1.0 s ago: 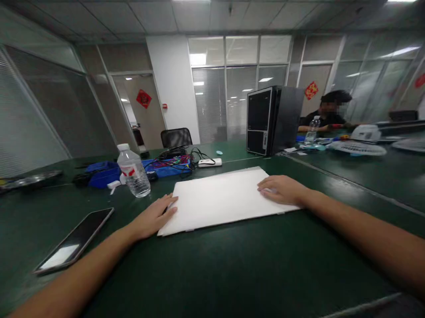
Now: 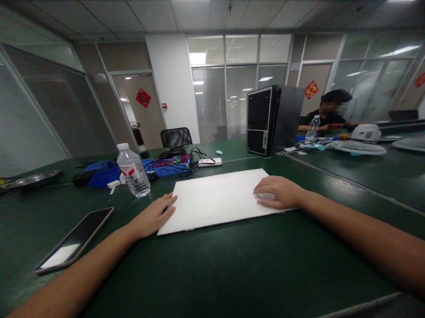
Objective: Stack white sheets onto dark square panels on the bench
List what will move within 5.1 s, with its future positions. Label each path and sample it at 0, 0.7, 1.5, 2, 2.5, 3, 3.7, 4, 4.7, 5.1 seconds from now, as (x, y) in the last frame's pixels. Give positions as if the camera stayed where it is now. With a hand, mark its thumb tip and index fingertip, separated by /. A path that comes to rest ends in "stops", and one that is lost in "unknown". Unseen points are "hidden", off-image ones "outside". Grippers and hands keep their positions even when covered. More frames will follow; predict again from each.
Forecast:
dark glossy rectangular panel: hidden hidden hidden hidden (222, 211) (227, 204) (236, 173) (303, 168) (337, 176) (336, 182)
opaque white sheet: (224, 198) (224, 198) (224, 198) (225, 196) (224, 191) (226, 188) hidden hidden hidden hidden
right hand: (259, 203)/(254, 197) (249, 227)/(235, 206) (245, 222)/(237, 214) (245, 226)/(243, 225) (247, 219)/(249, 220) (251, 206)/(245, 203) (283, 157)/(284, 150) (335, 154)/(332, 143) (312, 148)/(318, 145) (306, 157)/(301, 155)

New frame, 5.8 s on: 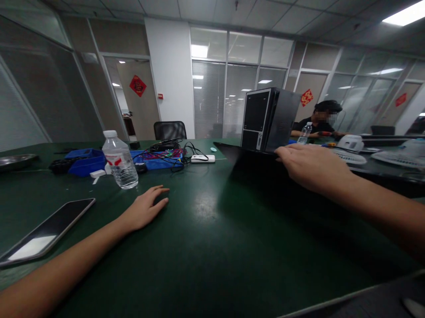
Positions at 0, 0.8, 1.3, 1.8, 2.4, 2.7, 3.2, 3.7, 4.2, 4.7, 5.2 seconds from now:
dark glossy rectangular panel: (296, 172) (209, 212) (209, 206) (209, 206) (209, 206) (209, 206) (209, 206) (209, 206) (209, 206) (209, 206) hidden
translucent white sheet: hidden (323, 184) (323, 184) (310, 182) (224, 199) (217, 200) (209, 204) (205, 209) stops
translucent white sheet: hidden hidden hidden hidden (320, 183) (320, 183) (320, 183) (320, 183) (319, 185) (249, 187) (244, 187)
left hand: (168, 198)/(168, 190) (165, 205)/(166, 193) (164, 197)/(163, 189) (155, 194)/(152, 197) (157, 196)/(159, 191) (161, 200)/(161, 190) (158, 202)/(160, 190) stops
right hand: (284, 159)/(281, 160) (248, 180)/(252, 179) (280, 178)/(286, 174) (265, 180)/(266, 178) (255, 184)/(256, 188) (251, 192)/(252, 194) (257, 183)/(256, 185) (284, 180)/(287, 175) (278, 174)/(280, 175) (247, 203)/(242, 198) (256, 188)/(254, 189)

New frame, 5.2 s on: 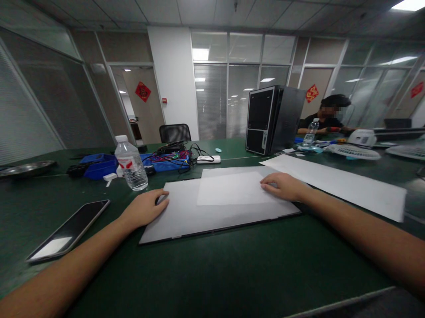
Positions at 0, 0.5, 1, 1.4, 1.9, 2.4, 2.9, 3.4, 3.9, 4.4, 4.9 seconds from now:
translucent white sheet: (251, 185) (231, 196) (228, 196) (221, 200) (218, 203) stops
translucent white sheet: (330, 181) (330, 181) (330, 181) (330, 181) (330, 181) (330, 181) (328, 181) (296, 179) (259, 183) (246, 186) (237, 191)
right hand: (263, 187)/(261, 187) (255, 192)/(250, 191) (262, 184)/(262, 186) (258, 193)/(256, 193) (259, 197)/(254, 195) (270, 178)/(266, 172) (285, 177)/(292, 175) (269, 179)/(267, 180) (262, 187)/(255, 177) (261, 190)/(257, 189) (266, 184)/(264, 184)

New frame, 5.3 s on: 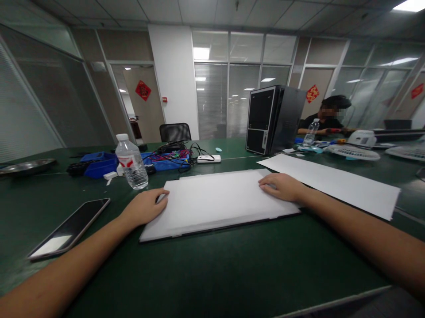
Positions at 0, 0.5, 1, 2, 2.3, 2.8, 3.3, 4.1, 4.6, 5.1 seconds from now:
opaque white sheet: (323, 181) (323, 181) (323, 181) (324, 180) (318, 178) (257, 180) (253, 181) (219, 198) stops
translucent white sheet: (228, 195) (223, 198) (220, 202) (217, 206) (217, 206) (217, 206) (217, 206) hidden hidden hidden
right hand: (262, 188)/(259, 187) (265, 184)/(262, 183) (261, 189)/(257, 188) (288, 177)/(293, 174) (281, 177)/(285, 174) (259, 193)/(255, 190) (272, 178)/(274, 175) (256, 192)/(251, 190) (255, 196)/(250, 193) (256, 196)/(252, 196)

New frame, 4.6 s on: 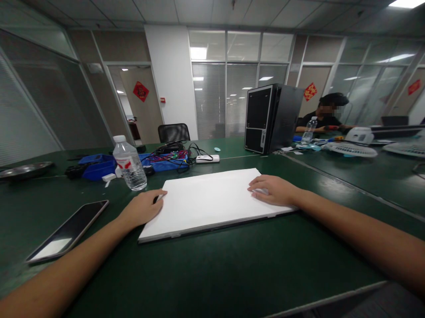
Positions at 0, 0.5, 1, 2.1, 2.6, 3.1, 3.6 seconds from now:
opaque white sheet: (218, 200) (216, 200) (216, 201) (215, 201) (215, 201) (216, 190) (218, 181)
right hand: (253, 195)/(248, 192) (255, 195)/(251, 195) (252, 198)/(248, 199) (249, 227)/(234, 208) (247, 225)/(236, 208) (251, 210)/(244, 207) (258, 192)/(248, 190)

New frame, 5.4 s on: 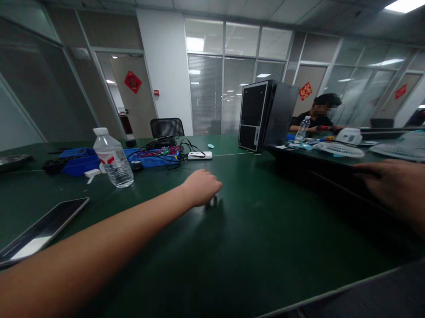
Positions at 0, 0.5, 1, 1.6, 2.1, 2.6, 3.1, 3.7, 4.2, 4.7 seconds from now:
dark glossy rectangular panel: hidden (332, 174) (284, 179) (206, 199) (196, 202) stops
opaque white sheet: hidden hidden hidden (340, 171) (340, 171) (334, 175) (315, 182) (310, 184) (232, 184) (234, 183)
left hand: (212, 190)/(215, 191) (158, 203)/(164, 203) (156, 199)/(161, 197) (155, 203)/(157, 190) (146, 195)/(145, 195) (144, 196)/(145, 193) (147, 198)/(149, 190) (148, 198)/(150, 190) (147, 197)/(150, 191) (149, 194)/(151, 187)

